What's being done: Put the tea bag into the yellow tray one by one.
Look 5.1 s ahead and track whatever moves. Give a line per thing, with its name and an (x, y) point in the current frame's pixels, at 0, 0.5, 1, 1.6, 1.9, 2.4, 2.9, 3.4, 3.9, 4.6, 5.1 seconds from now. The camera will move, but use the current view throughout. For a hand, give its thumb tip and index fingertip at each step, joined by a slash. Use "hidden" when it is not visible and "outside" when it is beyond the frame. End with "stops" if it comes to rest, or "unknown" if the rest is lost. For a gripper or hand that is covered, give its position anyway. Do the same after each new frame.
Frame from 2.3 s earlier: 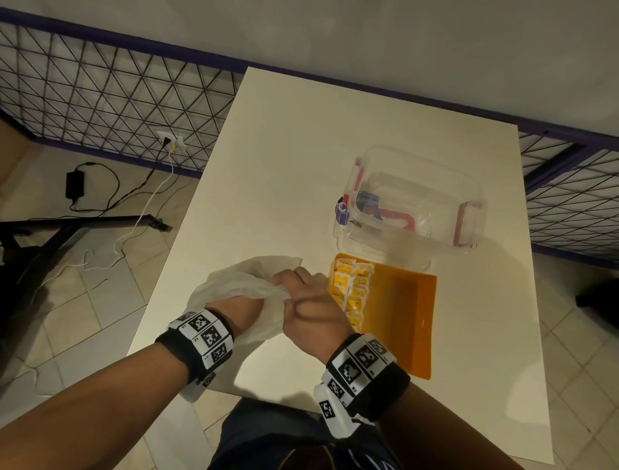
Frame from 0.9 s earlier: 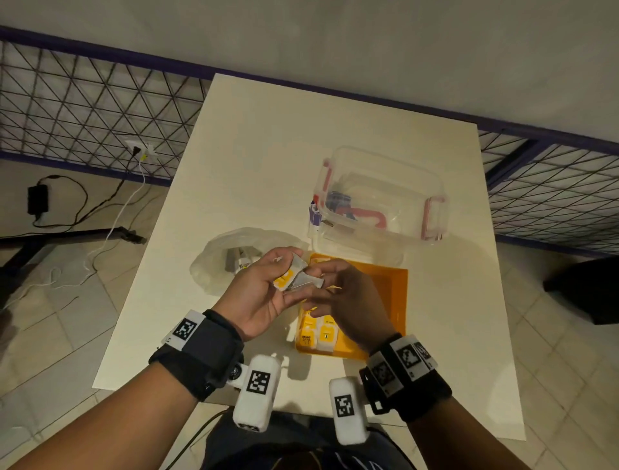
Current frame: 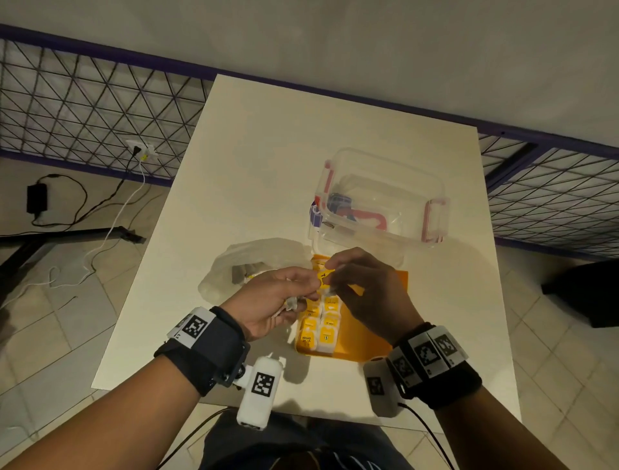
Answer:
small bunch of tea bags: (292, 302) (293, 303) (288, 321) (292, 334) (294, 341) (296, 351) (302, 332) (314, 317) hidden hidden hidden
yellow-tagged tea bag: (325, 278) (331, 279) (369, 265) (356, 277) (356, 288) (353, 275) (359, 270) stops
yellow-tagged tea bag: hidden hidden hidden hidden hidden hidden hidden (320, 319) (344, 294) (359, 299) (355, 279)
yellow-tagged tea bag: hidden hidden hidden hidden hidden hidden hidden hidden (315, 309) (294, 333) (289, 332)
left hand: (318, 284)/(323, 278) (320, 283)/(320, 276) (319, 300)/(316, 297) (327, 341)/(325, 338) (320, 338)/(320, 336) (318, 333)/(317, 335) (311, 300)/(329, 314) (318, 290)/(333, 295) (331, 297)/(338, 294) (317, 315)/(320, 320) (310, 318)/(313, 320)
right hand: (332, 284)/(327, 282) (341, 272)/(341, 268) (371, 260)/(376, 264) (362, 274)/(358, 274) (366, 279)/(358, 283) (363, 269)/(362, 272) (352, 272)/(360, 269) (314, 329)/(303, 307) (342, 301)/(328, 287) (369, 288)/(366, 287) (354, 273)/(355, 273)

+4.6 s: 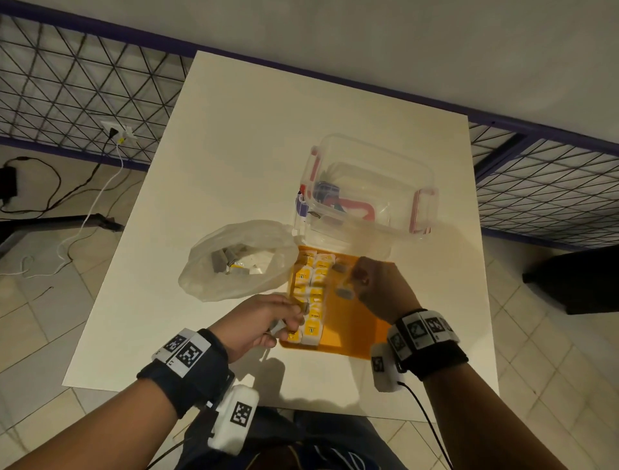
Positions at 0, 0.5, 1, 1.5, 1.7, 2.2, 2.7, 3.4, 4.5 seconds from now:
yellow-tagged tea bag: (344, 292) (341, 271) (339, 267) (342, 268) (342, 268) hidden hidden hidden hidden
yellow-tagged tea bag: (278, 328) (272, 326) (285, 312) (297, 296) (291, 290) (300, 289) (305, 284) (313, 282) (340, 278)
left hand: (301, 308)/(304, 314) (294, 312)/(297, 313) (290, 308)/(304, 292) (304, 306)/(313, 286) (300, 302)/(309, 279) (307, 308)/(314, 276) (305, 293)/(309, 277) (309, 281)/(312, 273) (250, 273)/(259, 267)
right hand: (355, 280)/(352, 279) (341, 265)/(342, 264) (338, 262)/(342, 256) (307, 306)/(309, 302) (309, 295)/(308, 292) (307, 290)/(310, 287) (307, 288)/(311, 277) (324, 274)/(318, 274) (341, 275)/(342, 273)

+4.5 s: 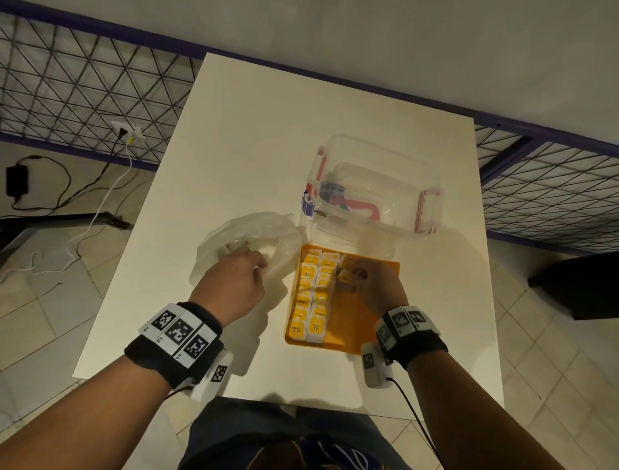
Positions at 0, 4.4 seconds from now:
translucent plastic bag: (248, 247) (200, 251)
left hand: (257, 270)/(265, 265) (153, 265)/(150, 241)
right hand: (346, 274)/(347, 272) (244, 243)/(242, 243)

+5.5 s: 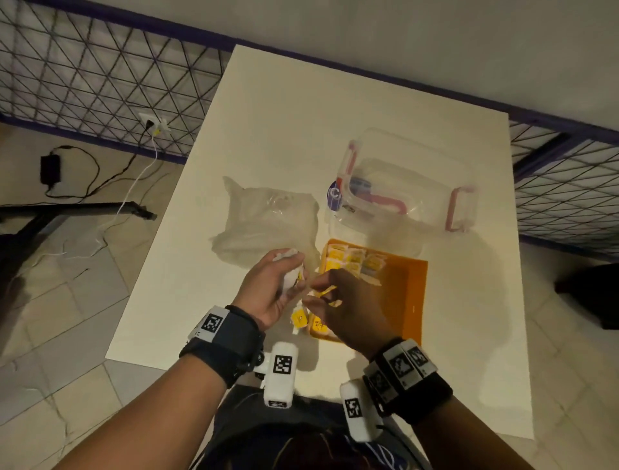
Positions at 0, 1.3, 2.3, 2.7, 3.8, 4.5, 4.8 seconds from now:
large bunch of tea bags: (292, 273) (276, 303) (307, 277) (305, 281) (302, 295) (306, 299) (314, 292)
yellow-tagged tea bag: (300, 318) (298, 284) (337, 271) (361, 271) (368, 280) stops
left hand: (303, 255)/(298, 253) (294, 287)/(287, 285) (333, 278)/(333, 269) (330, 282)/(327, 278) (325, 297)/(320, 291) (320, 276)/(326, 278) (320, 271)/(331, 270)
right hand: (304, 296)/(312, 288) (305, 289)/(318, 290) (345, 268)/(349, 266) (368, 263)/(365, 266) (370, 279)/(371, 279) (375, 273)/(371, 275) (373, 273)/(370, 265)

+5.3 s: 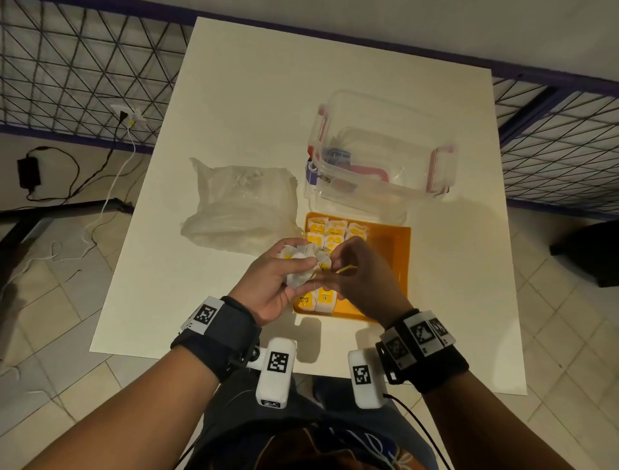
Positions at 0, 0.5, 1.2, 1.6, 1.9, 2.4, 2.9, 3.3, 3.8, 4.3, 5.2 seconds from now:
large bunch of tea bags: (301, 265) (299, 268) (299, 281) (296, 279) (294, 281) (296, 281) (301, 272) (302, 263) (293, 269) (270, 269) (283, 275)
yellow-tagged tea bag: (324, 262) (331, 261) (356, 267) (350, 269) (351, 266) (349, 258) (349, 260) (350, 261) (350, 263) (350, 263) hidden
yellow-tagged tea bag: hidden hidden hidden hidden hidden hidden (316, 270) (320, 257) (337, 234) (367, 246) (346, 266)
left hand: (314, 261)/(311, 243) (313, 274)/(315, 249) (316, 282)/(318, 263) (312, 277)/(314, 259) (310, 278)/(311, 259) (307, 281)/(313, 261) (312, 277)/(317, 252) (315, 262)/(312, 243) (313, 268)/(311, 252) (290, 272)/(292, 256) (293, 266)/(299, 251)
right hand: (315, 276)/(333, 261) (342, 256)/(340, 254) (362, 266)/(369, 269) (356, 267)/(356, 268) (351, 269)/(355, 268) (358, 255)/(357, 252) (340, 255)/(346, 256) (330, 261)/(333, 266) (349, 238)/(348, 237) (373, 237)/(376, 239) (358, 261)/(352, 257)

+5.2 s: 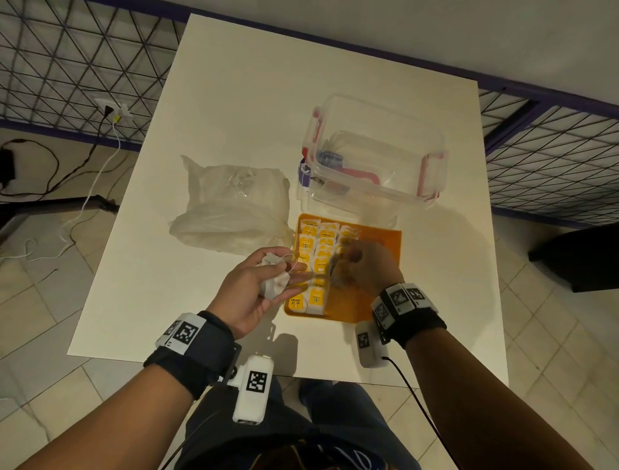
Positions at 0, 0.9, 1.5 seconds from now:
large bunch of tea bags: (275, 276) (290, 269) (284, 263)
yellow-tagged tea bag: (338, 268) (337, 276) (337, 282)
yellow-tagged tea bag: hidden (299, 267) (310, 260)
left hand: (286, 267)/(292, 252) (291, 259)/(305, 239) (298, 252)/(303, 239)
right hand: (349, 263)/(344, 259) (294, 274)/(304, 262) (320, 253)/(326, 251)

